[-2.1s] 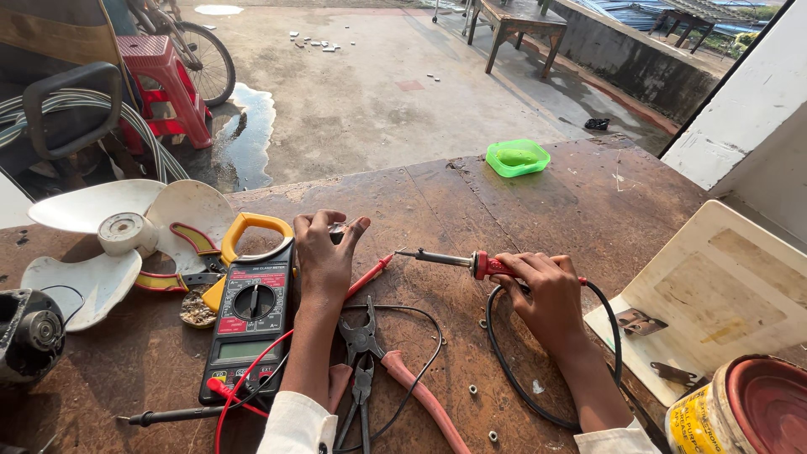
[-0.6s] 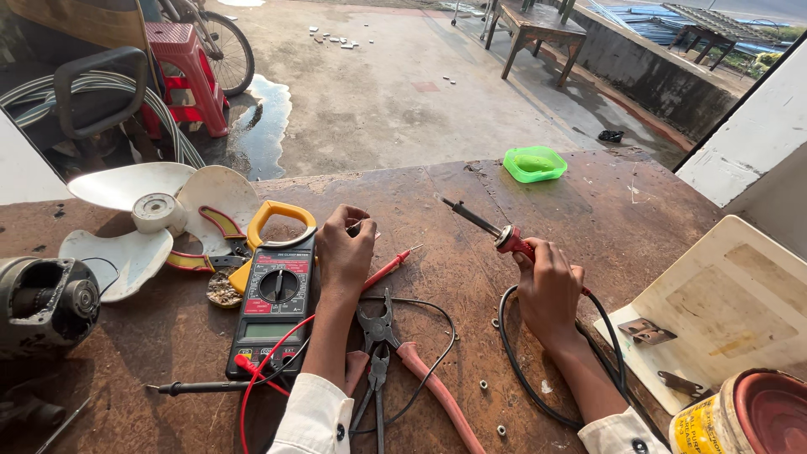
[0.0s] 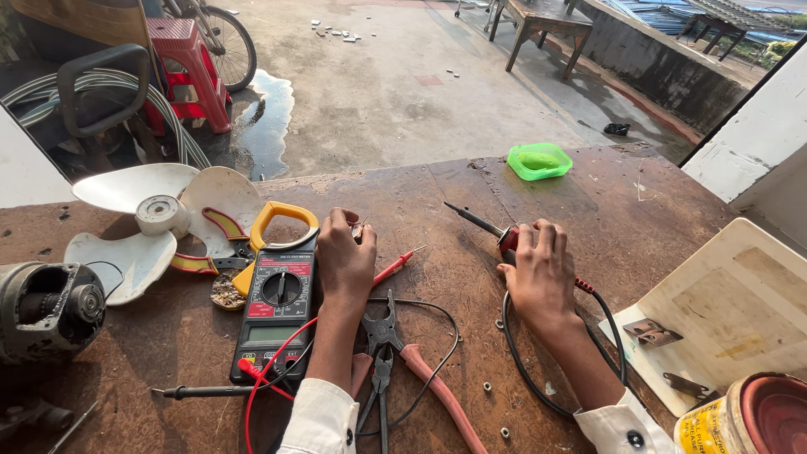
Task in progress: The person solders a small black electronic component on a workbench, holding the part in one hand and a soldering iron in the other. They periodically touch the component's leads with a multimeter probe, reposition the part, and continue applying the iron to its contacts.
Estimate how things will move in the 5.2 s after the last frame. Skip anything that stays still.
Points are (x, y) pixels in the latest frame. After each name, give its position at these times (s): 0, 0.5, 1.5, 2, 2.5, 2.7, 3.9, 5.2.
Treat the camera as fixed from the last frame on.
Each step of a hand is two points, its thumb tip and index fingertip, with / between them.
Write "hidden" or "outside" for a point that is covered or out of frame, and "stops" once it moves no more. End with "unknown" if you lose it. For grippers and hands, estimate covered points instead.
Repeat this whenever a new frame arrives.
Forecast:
small black box-shaped part with a thin wire: (357, 233) (374, 229) (403, 251) (388, 241) hidden hidden (345, 237) (345, 237)
red multimeter probe: (392, 267) (392, 267) (392, 267) (392, 267) (392, 267) (392, 267) (399, 255) (398, 230)
left hand: (367, 228)/(353, 221) (388, 219)/(383, 215) (405, 215)/(402, 233) (410, 229)/(408, 229) (372, 230)/(370, 226) (364, 221)/(363, 222) (401, 261)/(387, 256) (410, 230)/(400, 223)
right hand: (501, 269)/(525, 233) (437, 252)/(434, 241) (418, 245)/(416, 237) (471, 215)/(466, 213) (454, 230)/(452, 225) (446, 240)/(445, 234) (433, 268)/(436, 260) (439, 238)/(450, 194)

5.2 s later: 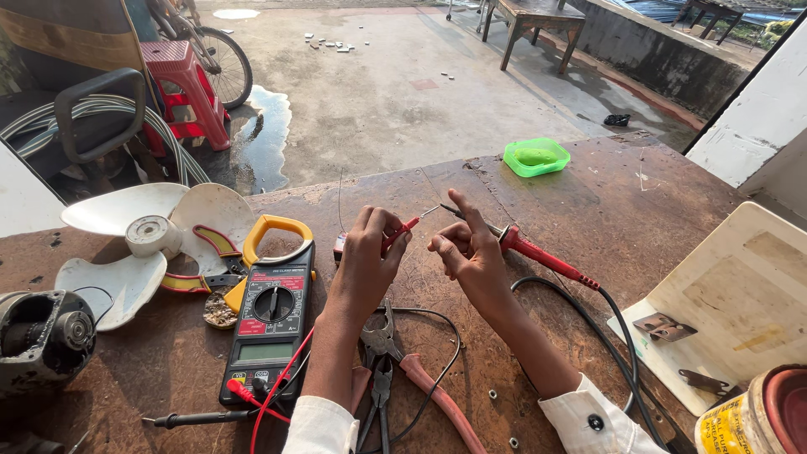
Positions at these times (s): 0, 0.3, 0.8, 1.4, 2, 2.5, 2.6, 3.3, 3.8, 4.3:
red multimeter probe: (395, 236) (397, 234) (397, 234) (398, 235) (397, 235) (399, 236) (399, 236) (407, 238) (409, 241) (414, 241)
right hand: (438, 241)/(447, 196) (437, 242)/(447, 195) (437, 242)/(445, 198) (435, 244)/(444, 199) (437, 244)/(450, 199) (430, 250)/(437, 205) (430, 251)/(437, 205) (447, 235)/(445, 217) (446, 236)/(440, 221) (446, 239)/(443, 210)

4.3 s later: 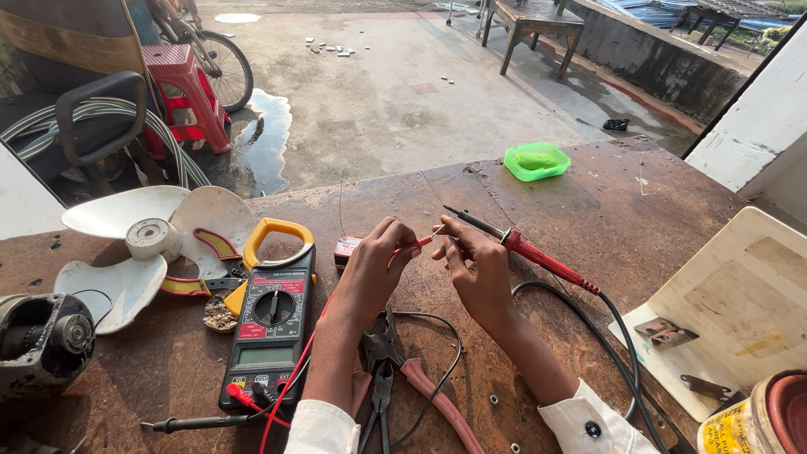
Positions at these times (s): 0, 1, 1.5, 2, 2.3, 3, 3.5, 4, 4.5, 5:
red multimeter probe: (415, 245) (415, 240) (416, 239) (416, 239) (415, 240) (408, 232) (389, 228) (398, 230) stops
left hand: (417, 249)/(410, 242) (414, 245)/(408, 242) (414, 245)/(408, 241) (416, 246)/(408, 241) (414, 245)/(408, 241) (412, 234)/(407, 230) (389, 209)/(394, 200) (398, 214)/(402, 207) (400, 220)/(407, 214) (403, 222)/(408, 214)
right hand: (447, 243)/(444, 213) (448, 247)/(443, 213) (445, 248)/(439, 213) (444, 248)/(440, 216) (443, 248)/(437, 223) (424, 253)/(423, 238) (391, 291)/(382, 293) (401, 271)/(393, 279) (400, 279)/(393, 281) (399, 282)/(395, 286)

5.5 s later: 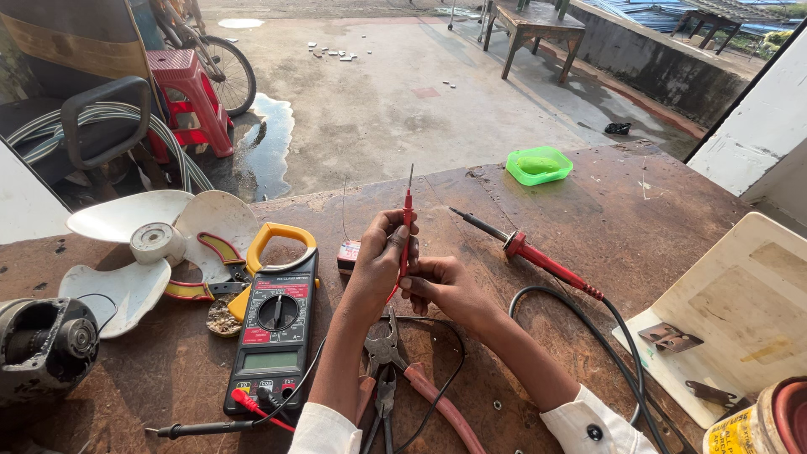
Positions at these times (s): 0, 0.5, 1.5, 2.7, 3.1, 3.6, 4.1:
red multimeter probe: (406, 237) (403, 227) (420, 255) (412, 276) (410, 276) (410, 275) (420, 278)
left hand: (405, 227)/(415, 222) (397, 232)/(409, 210) (417, 254)/(422, 256) (413, 276)/(415, 271) (413, 277)/(412, 272) (414, 277)/(414, 271) (416, 281)/(418, 277)
right hand: (404, 282)/(399, 283) (423, 255)/(415, 242) (442, 247)/(435, 240) (433, 276)/(431, 266) stops

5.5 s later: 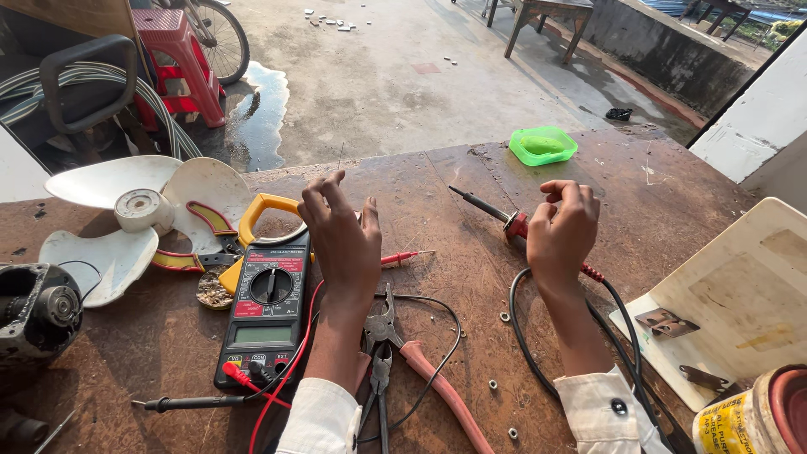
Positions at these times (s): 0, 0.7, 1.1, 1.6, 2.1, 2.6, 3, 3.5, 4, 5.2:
red-handled soldering iron: (518, 227) (520, 228) (524, 202) (513, 217) (516, 245) (508, 254) (511, 261) stops
small black box-shaped part with a thin wire: hidden (355, 215) (352, 216) (356, 229) (360, 233) (363, 232) (366, 232) stops
left hand: (371, 207)/(339, 170) (355, 216)/(335, 195) (359, 201)/(345, 196) (373, 214)/(365, 220) (376, 220)/(362, 221) (383, 223)/(363, 222) (384, 225)/(365, 224) (387, 224)/(368, 225) stops
right hand: (548, 206)/(548, 192) (528, 247)/(532, 233) (523, 223)/(534, 202) (515, 227)/(524, 211) (515, 258)/(523, 235) (512, 267)/(517, 244) (516, 272)/(517, 254) stops

